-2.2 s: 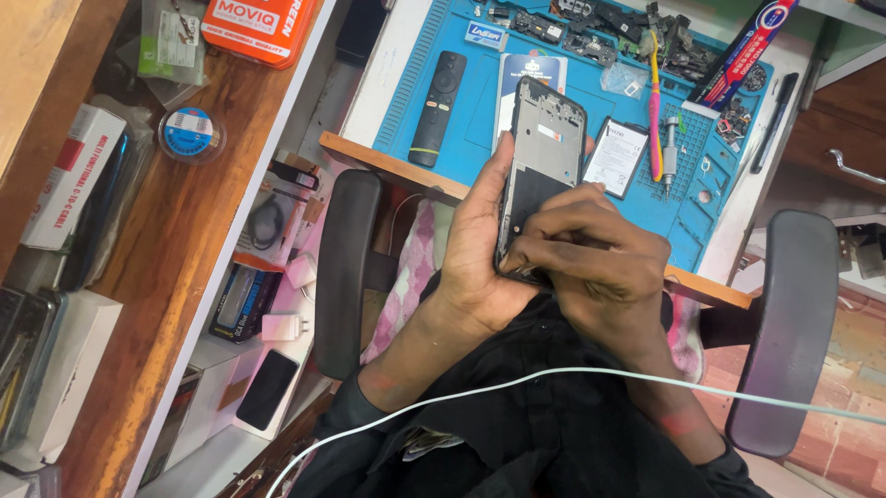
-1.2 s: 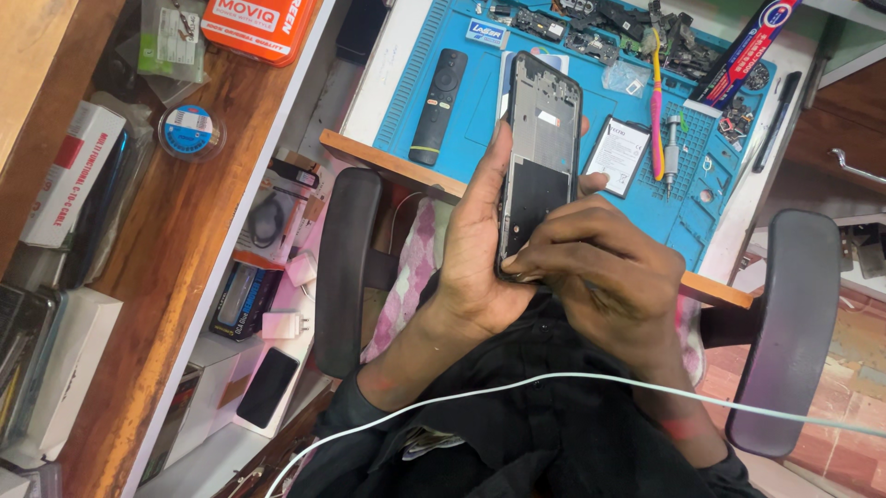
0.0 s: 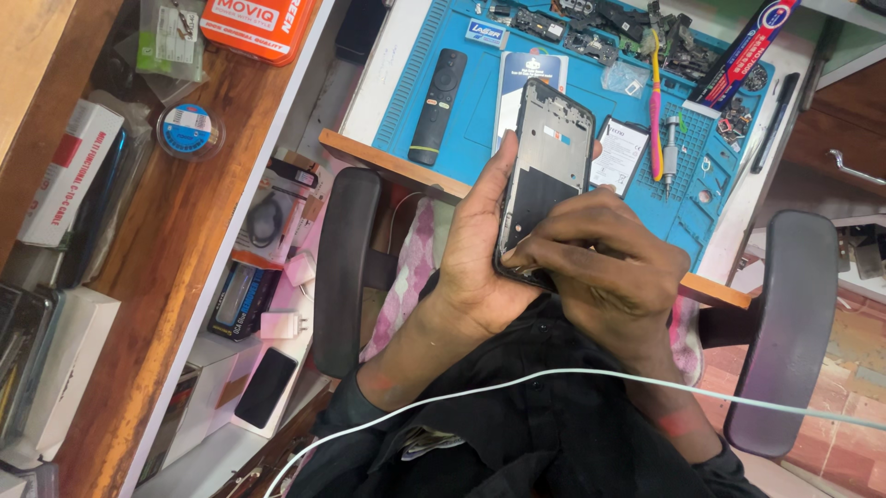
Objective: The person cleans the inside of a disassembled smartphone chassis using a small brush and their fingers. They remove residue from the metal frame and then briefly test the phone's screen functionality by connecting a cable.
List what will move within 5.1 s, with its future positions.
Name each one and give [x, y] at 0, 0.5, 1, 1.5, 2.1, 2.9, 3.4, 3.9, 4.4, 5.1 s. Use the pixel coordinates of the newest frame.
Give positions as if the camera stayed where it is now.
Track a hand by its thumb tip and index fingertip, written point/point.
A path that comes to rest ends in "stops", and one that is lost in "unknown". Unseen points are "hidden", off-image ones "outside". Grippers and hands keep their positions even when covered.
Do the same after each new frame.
smartphone chassis frame: [544, 183] [546, 187] [548, 187] [548, 187] [549, 188] [551, 186] [551, 188] [553, 189] [561, 184] [616, 201]
left hand: [502, 140]/[577, 144] [506, 142]/[570, 148] [509, 141]/[577, 148] [507, 142]/[577, 148] [508, 144]/[581, 149] [511, 145]/[585, 151] [510, 143]/[582, 148] [514, 140]/[593, 147] [516, 140]/[591, 151] [551, 124]/[698, 135]
right hand: [531, 254]/[523, 241] [536, 250]/[523, 236] [535, 250]/[525, 235] [541, 251]/[525, 236] [541, 258]/[524, 240] [539, 269]/[529, 249] [539, 269]/[528, 250] [533, 270]/[530, 256] [581, 232]/[575, 229] [850, 207]/[830, 200]

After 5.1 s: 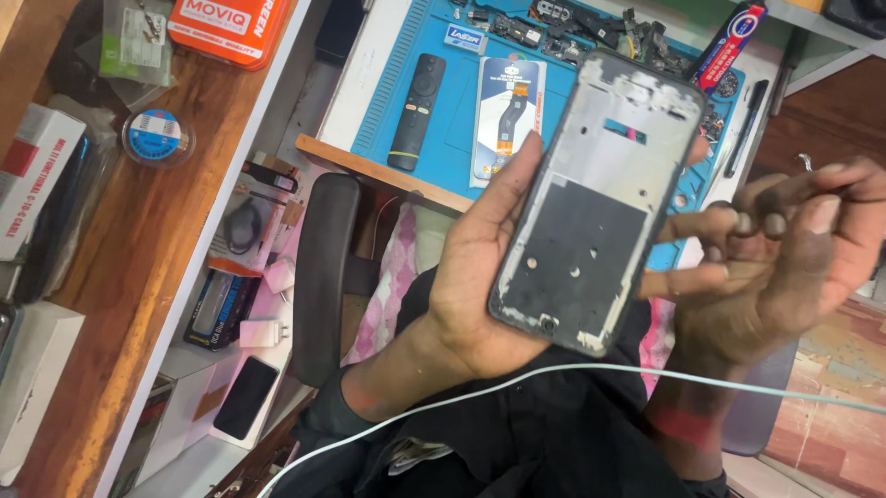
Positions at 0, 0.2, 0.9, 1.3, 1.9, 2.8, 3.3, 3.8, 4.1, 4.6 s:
smartphone chassis frame: [597, 203] [604, 220] [504, 151] [463, 197] [539, 204] [551, 285] [544, 258] [545, 253] [550, 262] [543, 262]
small dark scraper blade: hidden hidden hidden hidden hidden hidden hidden [591, 184] [566, 169] [549, 181]
left hand: [530, 125]/[677, 135] [517, 150]/[667, 161] [403, 135]/[533, 57] [381, 300]/[528, 92] [442, 193]/[577, 100] [484, 247]/[614, 243] [446, 181]/[547, 133] [493, 201]/[554, 142] [488, 208]/[557, 155] [482, 215]/[549, 160]
right hand: [827, 206]/[808, 199] [842, 195]/[812, 172] [593, 334]/[636, 262] [553, 432]/[557, 364] [718, 213]/[677, 208] [665, 226]/[720, 209] [639, 210]/[679, 190] [598, 193]/[611, 151] [571, 189]/[588, 166] [559, 193]/[571, 174]

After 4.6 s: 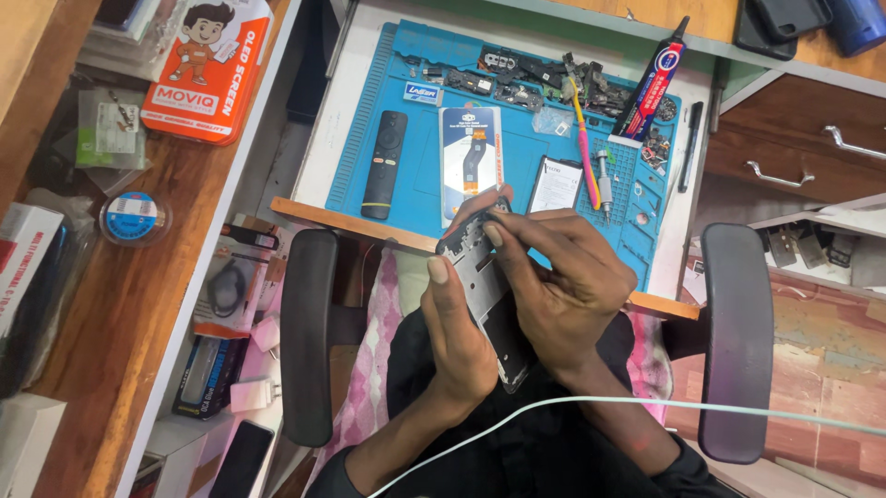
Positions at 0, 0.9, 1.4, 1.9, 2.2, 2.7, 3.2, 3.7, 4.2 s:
smartphone chassis frame: [491, 295] [491, 298] [488, 298] [490, 299] [488, 301] [507, 332] [533, 341] [539, 349] [530, 331]
left hand: [425, 259]/[487, 198] [426, 264]/[485, 202] [423, 265]/[483, 202] [423, 262]/[485, 202] [426, 264]/[482, 204] [443, 291]/[492, 233] [470, 301]/[522, 237] [480, 305]/[533, 242] [459, 286]/[524, 218]
right hand: [500, 227]/[507, 210] [500, 226]/[511, 213] [499, 228]/[510, 212] [497, 229]/[506, 209] [498, 229]/[507, 211] [510, 256]/[519, 232] [540, 255]/[557, 234] [538, 272]/[551, 250] [539, 245]/[557, 224]

